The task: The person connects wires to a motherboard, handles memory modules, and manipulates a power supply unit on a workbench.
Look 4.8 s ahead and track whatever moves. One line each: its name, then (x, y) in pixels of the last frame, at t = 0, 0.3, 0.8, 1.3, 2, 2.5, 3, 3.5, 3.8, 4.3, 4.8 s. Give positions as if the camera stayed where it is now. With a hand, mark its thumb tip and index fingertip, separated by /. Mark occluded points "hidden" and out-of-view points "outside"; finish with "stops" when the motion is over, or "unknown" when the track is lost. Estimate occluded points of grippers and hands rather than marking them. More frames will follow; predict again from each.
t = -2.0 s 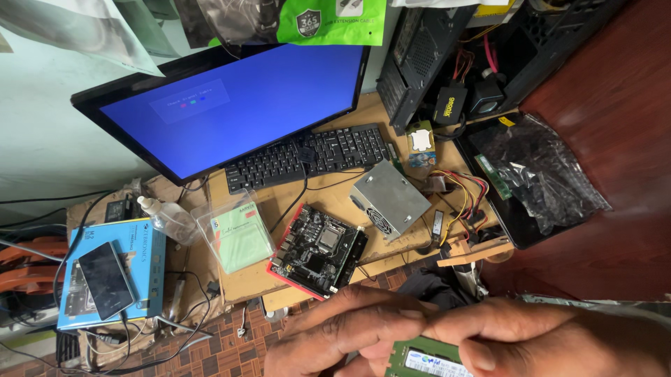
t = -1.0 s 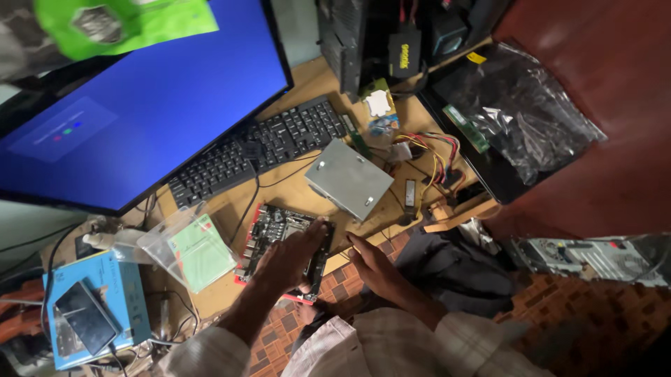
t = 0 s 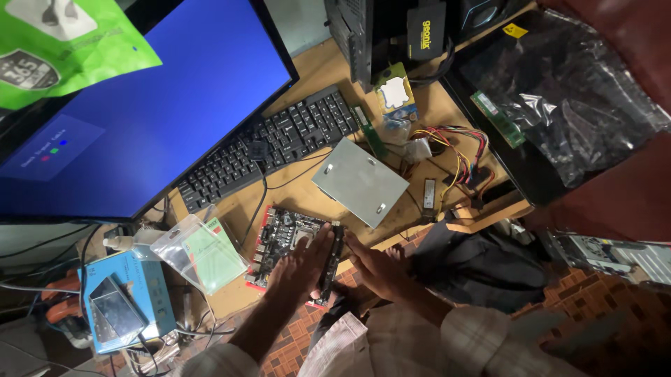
green RAM module: (332, 260) (334, 263) (331, 261) (332, 265) (336, 258) (337, 263) (362, 284) (333, 278) (336, 279) (353, 289) (333, 263)
left hand: (313, 286)/(329, 233) (315, 272)/(330, 233) (312, 287)/(327, 234) (316, 283)/(333, 229) (318, 279)/(332, 227) (323, 271)/(335, 229) (346, 303)/(339, 286) (323, 313)/(328, 312) (330, 316)/(331, 311) (309, 303)/(324, 296) (326, 299)/(325, 287)
right hand: (349, 256)/(345, 228) (353, 263)/(349, 235) (353, 260)/(349, 233) (357, 264)/(352, 239) (355, 259)/(350, 229) (358, 266)/(353, 236) (362, 261)/(363, 239) (363, 248)/(355, 247) (356, 247)/(349, 245) (347, 281)/(344, 285) (366, 250)/(364, 242)

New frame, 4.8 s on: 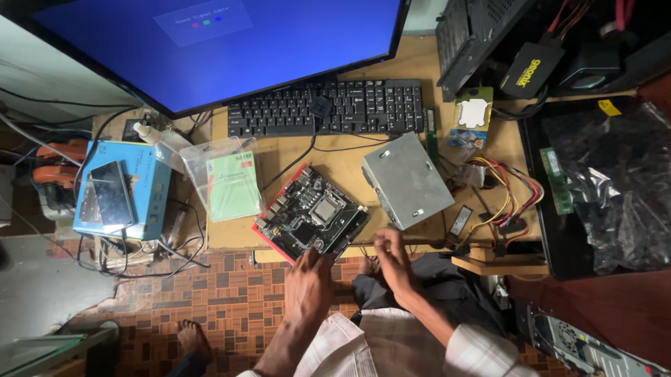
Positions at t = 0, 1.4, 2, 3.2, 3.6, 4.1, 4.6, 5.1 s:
black motherboard on red backing: (310, 218) (310, 218) (310, 218) (310, 218) (310, 218) (310, 218) (320, 218) (326, 217)
left hand: (326, 272)/(330, 260) (322, 267)/(323, 265) (322, 266)/(323, 268) (321, 260)/(323, 263) (323, 254)/(327, 256) (323, 252)/(328, 258) (331, 255)/(368, 209) (339, 235)/(367, 203)
right hand: (378, 242)/(379, 234) (372, 239)/(375, 236) (370, 243)/(372, 236) (373, 255)/(371, 239) (363, 254)/(361, 260) (350, 259)/(342, 265) (352, 249)/(344, 258) (349, 245)/(341, 254)

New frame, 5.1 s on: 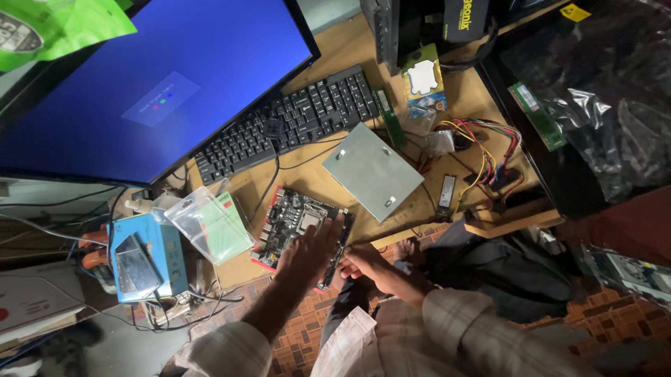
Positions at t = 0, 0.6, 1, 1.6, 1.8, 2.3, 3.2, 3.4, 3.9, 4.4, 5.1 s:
green RAM module: (335, 249) (342, 237) (343, 235) (334, 237) (331, 237) (324, 239) stops
grey metal power supply unit: (372, 172) (372, 172) (372, 172) (372, 172) (372, 172) (372, 172) (377, 160) (386, 145) (380, 142) (364, 147) (364, 147)
bundle of multicoloured power cables: (484, 154) (484, 154) (484, 154) (484, 154) (484, 154) (473, 152) (474, 159) (474, 177) (433, 220) (457, 206) (444, 197)
left hand: (321, 248)/(337, 212) (338, 260)/(335, 214) (337, 254)/(338, 214) (333, 249)/(337, 215) (324, 263)/(332, 228) (331, 300)/(309, 255) (356, 225)/(361, 132) (341, 200)/(389, 119) (326, 180)/(393, 119) (371, 285)/(366, 260) (376, 335)/(372, 320)
right hand: (345, 250)/(340, 259) (344, 252)/(340, 264) (349, 252)/(344, 266) (347, 249)/(345, 265) (363, 253)/(369, 264) (475, 161)/(509, 128) (493, 139)/(494, 142) (503, 154)/(500, 158) (436, 217)/(435, 216) (469, 228)/(473, 218) (462, 209)/(465, 200)

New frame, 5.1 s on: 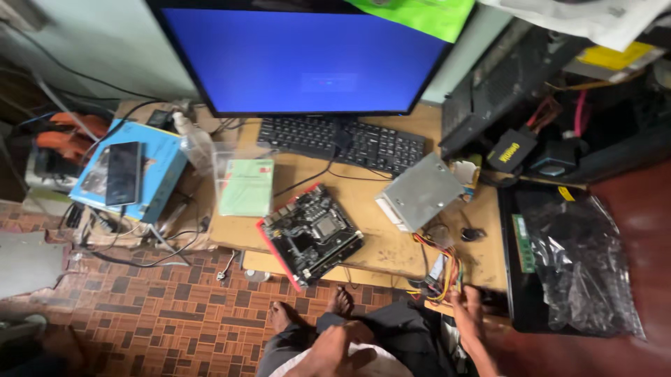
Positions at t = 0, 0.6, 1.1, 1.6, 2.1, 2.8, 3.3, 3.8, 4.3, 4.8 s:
bundle of multicoloured power cables: (441, 272) (424, 274) (410, 283) (406, 285) (402, 273) stops
left hand: (371, 354)/(367, 341) (396, 333)/(389, 289) (373, 312)/(362, 275) (365, 313)/(365, 306) (361, 280)/(361, 273) (363, 274)/(360, 264) (361, 275)/(359, 269) (356, 268)/(356, 267) stops
right hand: (454, 288)/(458, 282) (464, 276)/(449, 277) (423, 288)/(411, 292) (405, 300)/(398, 298) (384, 294)/(377, 286) (380, 292)/(376, 272) (378, 293)/(376, 270) (378, 293)/(376, 270) (377, 294)/(370, 291) (376, 297)/(368, 294)

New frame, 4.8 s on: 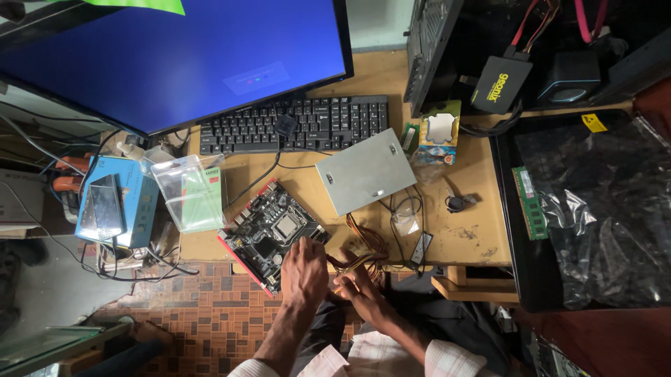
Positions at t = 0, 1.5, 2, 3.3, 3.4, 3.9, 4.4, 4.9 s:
bundle of multicoloured power cables: (360, 256) (358, 241) (350, 235) (352, 232) (355, 233) (359, 239) (357, 239) (375, 239)
left hand: (312, 256)/(313, 254) (316, 252)/(310, 253) (316, 252)/(312, 250) (306, 246)/(327, 232) (317, 242)/(327, 235) (325, 254)/(327, 241) (298, 267)/(310, 237) (260, 303)/(260, 294)
right hand: (344, 280)/(341, 277) (345, 251)/(333, 235) (345, 250)/(329, 234) (336, 249)/(334, 241) (337, 250)/(336, 244) (332, 257)/(335, 241) (333, 251)/(335, 243) (366, 265)/(371, 263)

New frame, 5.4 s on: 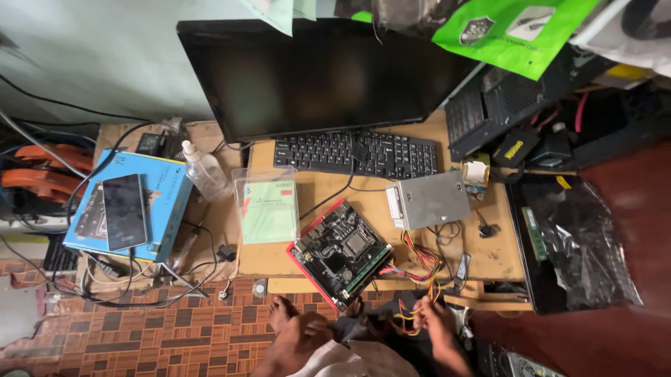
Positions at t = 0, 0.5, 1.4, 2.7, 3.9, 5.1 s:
bundle of multicoloured power cables: (419, 276) (422, 287) (411, 278) (412, 268) (424, 269) (422, 261)
left hand: (327, 335)/(326, 325) (377, 344)/(394, 338) (372, 326)/(370, 314) (324, 322)/(326, 315) (353, 203)/(365, 205) (355, 206)/(354, 208)
right hand: (425, 294)/(416, 304) (449, 287)/(447, 303) (447, 298)/(438, 299) (382, 288)/(383, 285) (391, 241)/(392, 239) (390, 221)/(390, 221)

